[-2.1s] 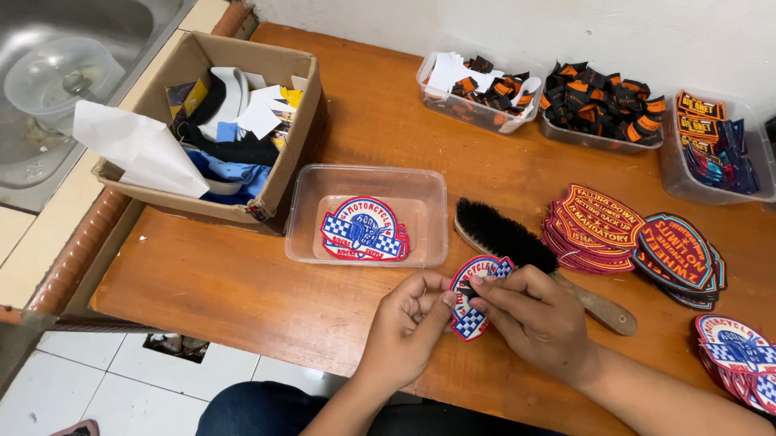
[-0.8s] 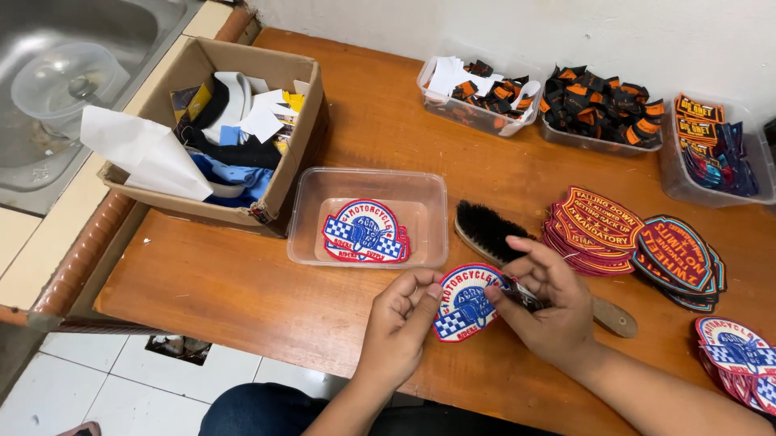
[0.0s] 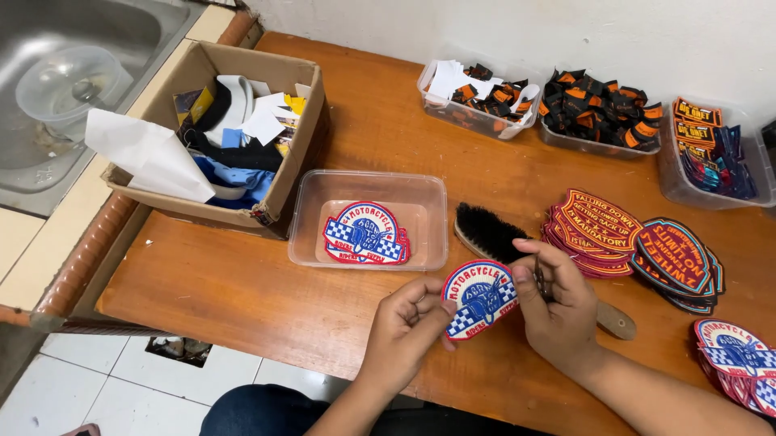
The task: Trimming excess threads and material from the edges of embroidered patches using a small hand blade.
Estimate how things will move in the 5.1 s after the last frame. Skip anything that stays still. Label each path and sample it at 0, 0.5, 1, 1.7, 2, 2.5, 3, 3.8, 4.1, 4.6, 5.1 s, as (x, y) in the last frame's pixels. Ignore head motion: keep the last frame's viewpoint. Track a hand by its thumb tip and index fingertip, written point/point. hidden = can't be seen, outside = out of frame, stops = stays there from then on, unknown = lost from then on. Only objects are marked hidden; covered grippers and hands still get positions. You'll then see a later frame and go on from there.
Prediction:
red, white and blue motorcycle patch: (480, 298) (477, 297) (475, 303) (457, 340) (450, 346) (452, 347) (459, 339) (475, 299) stops
small black thread snips: (542, 282) (527, 294) (487, 296) (484, 305) (481, 315) (477, 315) (518, 299) (485, 297) stops
left hand: (453, 307)/(460, 299) (452, 308)/(462, 289) (457, 315)/(474, 294) (457, 316)/(462, 310) (454, 317)/(453, 328) (455, 317)/(451, 330) (453, 307)/(458, 319) (460, 307)/(468, 298) (460, 308)/(468, 299) (462, 309)/(467, 305) (460, 308)/(467, 305)
right hand: (519, 273)/(518, 245) (514, 297)/(510, 257) (480, 306)/(487, 280) (480, 315)/(483, 292) (479, 321)/(480, 305) (477, 324)/(477, 309) (495, 320)/(497, 266) (477, 308)/(478, 284) (481, 302)/(480, 279) stops

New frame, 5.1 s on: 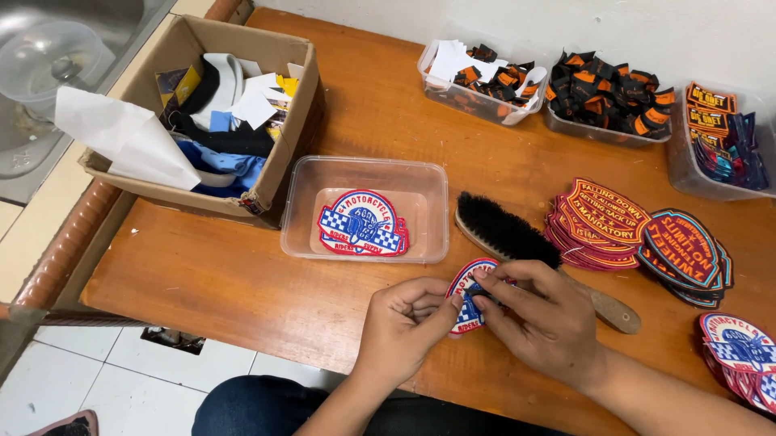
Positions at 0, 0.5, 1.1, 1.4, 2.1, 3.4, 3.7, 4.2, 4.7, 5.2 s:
left hand: (460, 302)/(468, 299) (461, 301)/(468, 314) (457, 298)/(465, 319) (460, 303)/(468, 321) (454, 297)/(468, 301) (456, 296)/(468, 302) (453, 296)/(467, 297) (455, 296)/(468, 300) stops
right hand: (481, 295)/(481, 274) (479, 300)/(482, 278) (479, 309)/(483, 287) (483, 310)/(484, 290) (484, 308)/(481, 282) (481, 306)/(477, 290) (482, 307)/(479, 289) (480, 306)/(477, 293) (481, 305)/(478, 296) (482, 299)/(481, 282)

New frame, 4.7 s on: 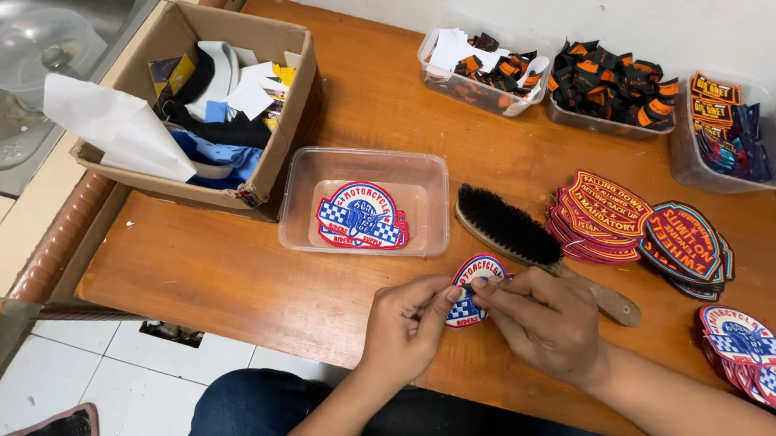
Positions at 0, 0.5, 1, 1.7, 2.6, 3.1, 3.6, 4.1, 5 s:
red, white and blue motorcycle patch: (474, 291) (472, 290) (474, 291) (477, 279) (485, 270) (481, 271) (466, 259) (470, 260) (474, 260)
small black thread snips: (478, 292) (483, 290) (484, 286) (525, 270) (537, 259) (535, 263) (531, 253) (538, 270) (542, 254)
left hand: (456, 290)/(465, 298) (456, 286)/(465, 297) (457, 288)/(467, 294) (446, 272)/(460, 286) (464, 292)/(466, 286) (419, 267)/(448, 268) (425, 268)/(427, 262) (424, 271)/(429, 262) (434, 285)/(434, 265)
right hand: (482, 298)/(478, 289) (483, 293)/(482, 275) (483, 291)/(485, 272) (489, 276)/(500, 233) (514, 255)/(514, 221) (511, 258)/(508, 225) (519, 255)/(508, 223) (536, 252)/(512, 224) (512, 255)/(513, 222)

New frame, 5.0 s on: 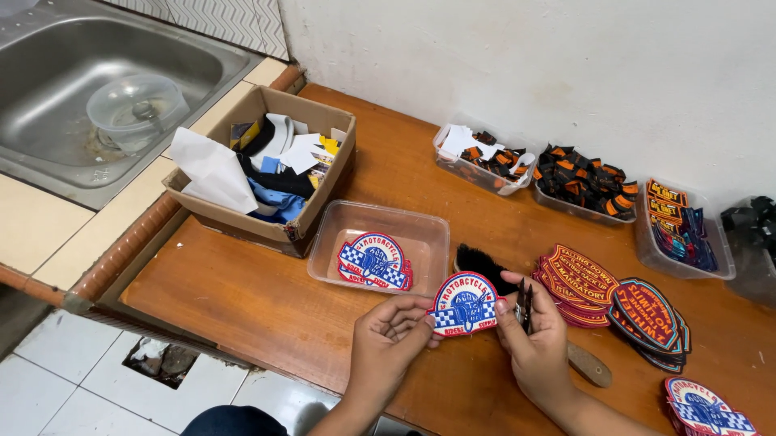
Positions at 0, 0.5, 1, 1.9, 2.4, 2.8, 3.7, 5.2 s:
red, white and blue motorcycle patch: (467, 305) (472, 306) (450, 303) (420, 302) stops
small black thread snips: (524, 306) (520, 314) (514, 318) (467, 333) stops
left hand: (432, 322)/(434, 305) (439, 328)/(432, 320) (437, 327)/(421, 318) (441, 329)/(437, 318) (443, 330)/(438, 319) stops
right hand: (499, 305)/(501, 277) (486, 316)/(499, 277) (486, 326)/(490, 291) (470, 327)/(467, 357) stops

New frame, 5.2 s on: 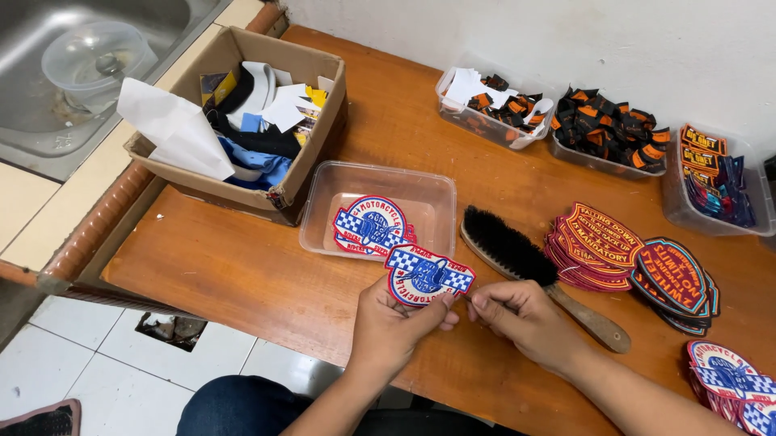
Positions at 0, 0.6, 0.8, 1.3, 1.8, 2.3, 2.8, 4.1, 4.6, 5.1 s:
red, white and blue motorcycle patch: (426, 275) (425, 275) (426, 274) (417, 289) (450, 318) (443, 327) (447, 330) stops
small black thread snips: (473, 303) (472, 303) (472, 303) (483, 322) (524, 307) (491, 299) (475, 307) stops
left hand: (451, 300)/(447, 291) (452, 301)/(449, 292) (451, 301)/(447, 292) (435, 298)/(424, 282) (475, 326)/(463, 322) (456, 304)/(457, 304) (462, 310)/(463, 315) stops
right hand: (474, 299)/(476, 329) (473, 302)/(475, 327) (472, 302)/(475, 326) (481, 331)/(473, 333) (492, 307)/(482, 309) (511, 298)/(465, 313) (482, 299)/(500, 336) (478, 303)/(496, 334) stops

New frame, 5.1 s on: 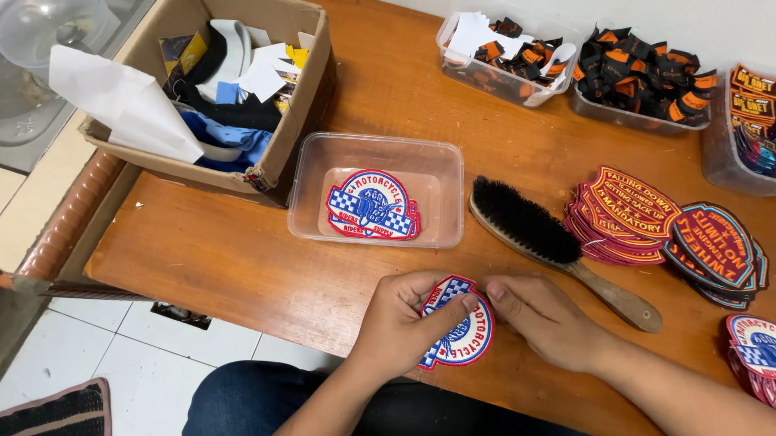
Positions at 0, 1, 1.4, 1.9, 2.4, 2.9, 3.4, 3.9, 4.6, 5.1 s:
red, white and blue motorcycle patch: (456, 322) (456, 319) (451, 311) (447, 285) (456, 270) (435, 256) (429, 255) (434, 260) (433, 260) (445, 272)
small black thread snips: (481, 288) (486, 288) (523, 292) (535, 275) (537, 269) (490, 275) (480, 281) (480, 282) (480, 282) (511, 336)
left hand: (475, 301)/(476, 305) (473, 297)/(477, 303) (446, 272)/(464, 284) (432, 264)/(447, 255) (438, 267)/(459, 256) (449, 276)/(436, 260) (455, 282)/(435, 254) (458, 285)/(447, 261) (459, 282)/(448, 266) (468, 302)/(455, 307)
right hand: (490, 288)/(509, 319) (492, 283)/(510, 317) (482, 298)/(469, 265) (496, 281)/(487, 272) (496, 274)/(489, 272) (501, 274)/(464, 274) (492, 275)/(481, 308) (491, 273)/(487, 311) (491, 275)/(496, 310) (521, 330)/(523, 316)

